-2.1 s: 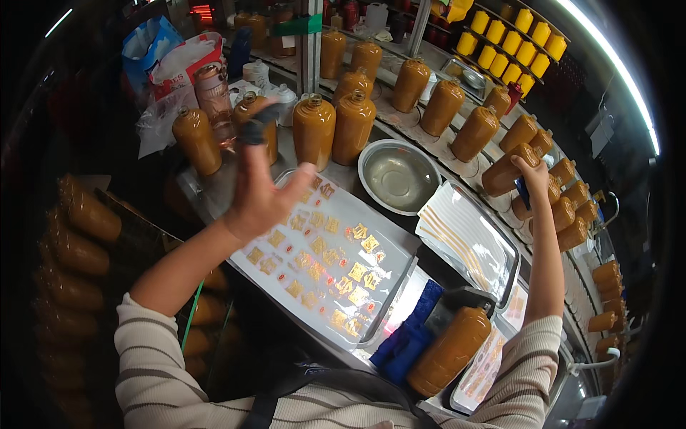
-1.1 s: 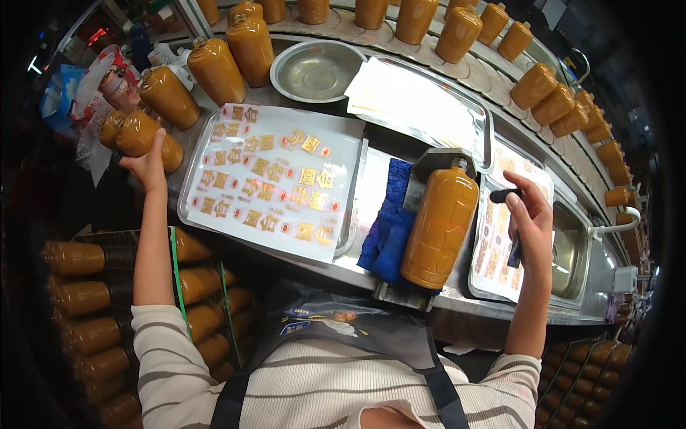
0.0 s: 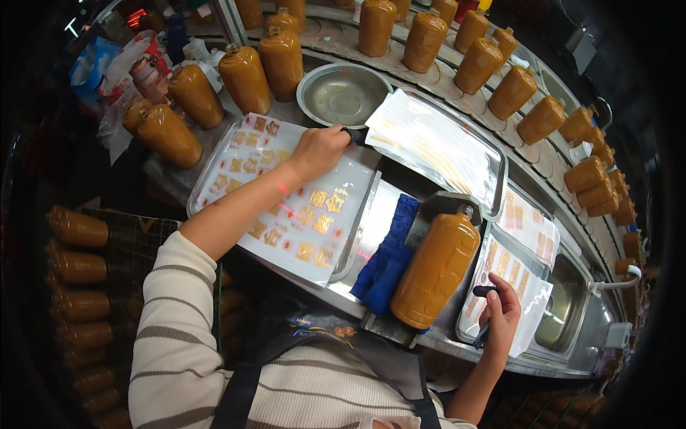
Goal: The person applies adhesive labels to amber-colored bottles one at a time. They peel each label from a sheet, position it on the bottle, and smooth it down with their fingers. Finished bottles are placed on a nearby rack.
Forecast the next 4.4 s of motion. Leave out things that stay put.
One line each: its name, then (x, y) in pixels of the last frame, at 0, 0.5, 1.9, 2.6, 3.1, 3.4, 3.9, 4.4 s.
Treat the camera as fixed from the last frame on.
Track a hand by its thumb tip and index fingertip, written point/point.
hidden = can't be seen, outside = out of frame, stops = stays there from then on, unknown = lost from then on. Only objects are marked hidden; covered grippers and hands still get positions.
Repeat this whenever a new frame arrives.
gold character decal: hidden (338, 105) (448, 263) stops
dark blue squeegee card: (481, 336) (471, 329) (435, 328) (435, 329) hidden hidden hidden hidden
left hand: (344, 145)/(341, 145) (337, 83)/(333, 79) (451, 233)/(458, 213) (453, 236)/(455, 220) (436, 281)/(431, 243) (434, 283)/(426, 250) (435, 283)/(426, 244) (436, 283)/(429, 238)
right hand: (489, 294)/(491, 277) (478, 289)/(480, 274) (443, 287)/(468, 260) (443, 291)/(470, 260) (445, 283)/(471, 240) (444, 283)/(466, 237) stops

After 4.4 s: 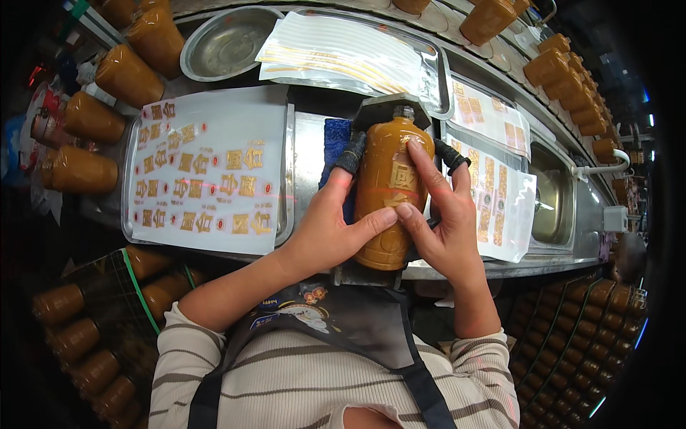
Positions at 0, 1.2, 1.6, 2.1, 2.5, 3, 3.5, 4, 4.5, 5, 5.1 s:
amber bottle: (392, 192) (389, 192) (389, 190) (388, 191) (389, 190) (390, 191) (398, 190) (407, 192) (405, 189) (400, 191) (396, 190)
dark blue squeegee card: hidden hidden (420, 263) (421, 264) (424, 264) (420, 266) (462, 191) (437, 170) (408, 180) (393, 269) (426, 230)
left hand: (393, 211)/(370, 159) (401, 142)/(377, 114) (389, 209)/(364, 163) (390, 211)/(367, 162) (385, 206)/(366, 161) (388, 208)/(367, 174) (401, 223)/(369, 177) (404, 225)/(371, 188) (384, 220)/(367, 185) (378, 203)/(369, 161) (389, 207)/(369, 160)
right hand: (401, 208)/(411, 145) (417, 147)/(427, 131) (412, 204)/(428, 169) (411, 206)/(429, 168) (417, 207)/(430, 169) (409, 211)/(431, 168) (467, 184)/(478, 157) (437, 148)/(448, 129) (419, 205)/(410, 196) (409, 261)/(412, 252) (425, 232)/(444, 217)

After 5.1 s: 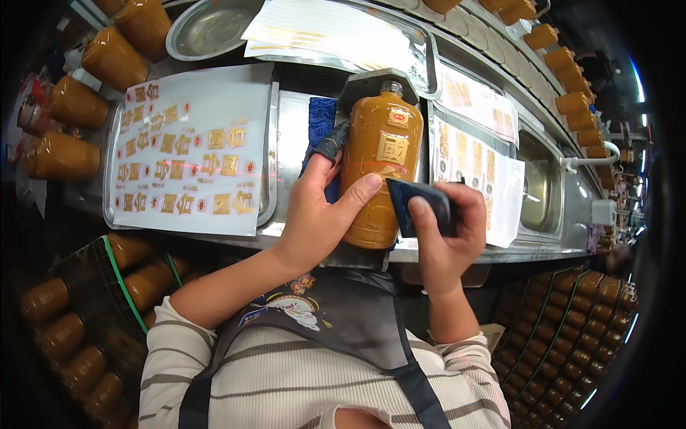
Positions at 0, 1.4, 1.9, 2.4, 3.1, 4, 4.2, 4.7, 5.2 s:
dark blue squeegee card: (415, 206) (406, 233) (407, 232) (409, 236) (403, 220) (410, 207) (416, 206) (411, 168) (445, 177)
left hand: (376, 181)/(355, 136) (381, 190)/(357, 144) (378, 193)/(355, 147) (380, 194)/(355, 145) (390, 170)/(364, 139) (395, 136)/(373, 113) (404, 137)/(377, 113) (381, 151)/(359, 115) (382, 180)/(378, 149)
right hand: (414, 208)/(433, 192) (398, 183)/(420, 165) (405, 182)/(421, 164) (398, 194)/(419, 168) (395, 164)/(421, 158) (402, 145)/(423, 146) (416, 144)/(421, 151) (405, 152)/(428, 139) (443, 162)/(460, 154)

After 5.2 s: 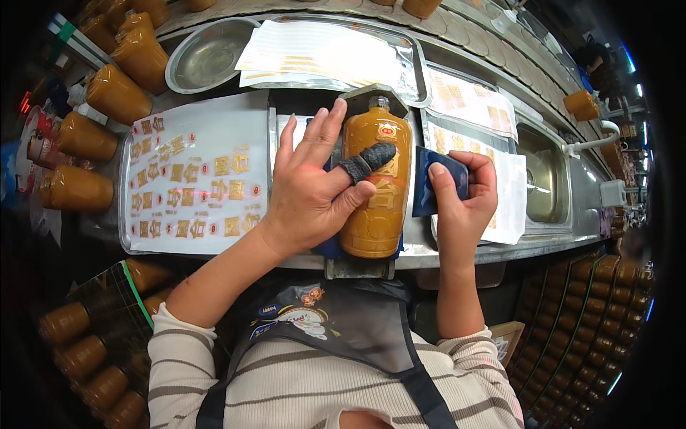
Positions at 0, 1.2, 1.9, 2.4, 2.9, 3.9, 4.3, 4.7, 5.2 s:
dark blue squeegee card: (437, 181) (423, 182) (375, 203) (430, 208) (426, 214) (396, 260) (384, 273) (390, 268) (397, 262)
left hand: (376, 191)/(370, 162) (352, 180)/(323, 178) (339, 235)/(340, 215) (370, 213)/(368, 185) (381, 237)/(375, 211) (374, 210)/(368, 186) (375, 235)/(363, 213) (373, 176)/(357, 164) (379, 170)/(343, 164)
right hand: (434, 166)/(450, 157) (419, 168)/(436, 159) (375, 230)/(368, 221) (425, 193)/(437, 184) (428, 198)/(439, 187) (406, 216)/(413, 211) (395, 240)/(408, 224) (375, 233)/(388, 217) (370, 235)/(384, 220)

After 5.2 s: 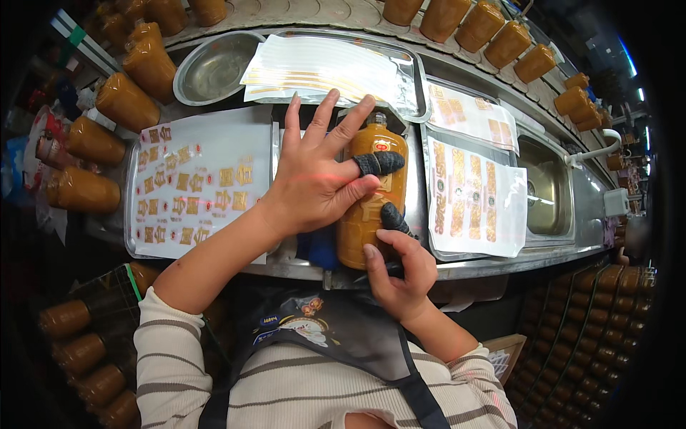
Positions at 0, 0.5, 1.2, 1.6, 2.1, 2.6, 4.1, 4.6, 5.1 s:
gold character decal: (379, 177) (379, 177) (375, 177) (363, 180) (358, 177) (384, 182) stops
band decal with green emblem: (491, 202) (491, 202) (491, 202) (494, 204) (515, 198) (493, 252) (372, 234) stops
dark blue squeegee card: (393, 273) (400, 267) (382, 219) (498, 235) (533, 238) hidden (430, 282) (426, 280) (423, 279)
left hand: (376, 184)/(342, 178) (370, 201)/(371, 178) (337, 190)/(334, 157) (352, 204)/(339, 164) (333, 207)/(323, 166) (460, 248)/(478, 178) (338, 223)/(332, 189) (338, 224)/(333, 190) (341, 223)/(331, 206)
right hand: (367, 247)/(381, 233) (405, 229)/(420, 217) (384, 251)/(385, 245) (502, 211)/(501, 213) (526, 211)/(527, 215) (515, 258)/(523, 249) (411, 234)/(417, 238) (405, 232)/(411, 234) (402, 230)/(405, 232)

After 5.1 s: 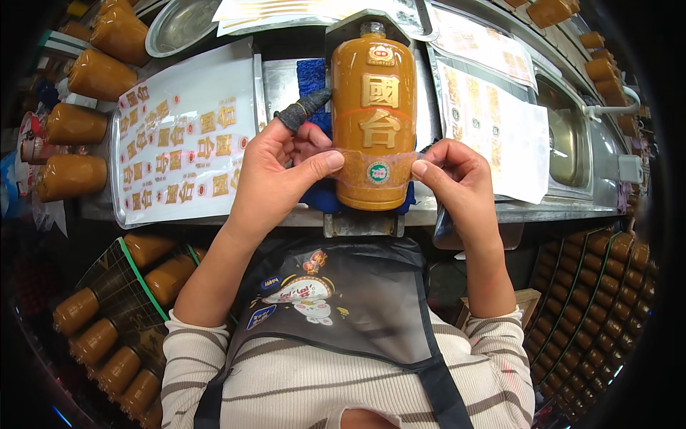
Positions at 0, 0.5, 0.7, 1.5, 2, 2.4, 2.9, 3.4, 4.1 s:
dark blue squeegee card: (442, 224) (430, 223) (428, 224) (428, 219) (430, 212) (433, 219) (431, 219) (433, 224) (436, 230)
left hand: (338, 156)/(325, 137) (353, 161)/(328, 96) (359, 169)/(335, 98) (362, 170)/(333, 96) (376, 176)/(344, 109) (359, 167)/(333, 100) (362, 169)/(336, 101) (358, 188)/(333, 111) (359, 182)/(336, 119)
right hand: (414, 164)/(418, 167) (414, 159)/(423, 132) (402, 164)/(415, 128) (403, 163)/(413, 128) (405, 162)/(410, 128) (409, 164)/(413, 130) (406, 165)/(412, 129) (396, 185)/(412, 132) (414, 174)/(417, 129)

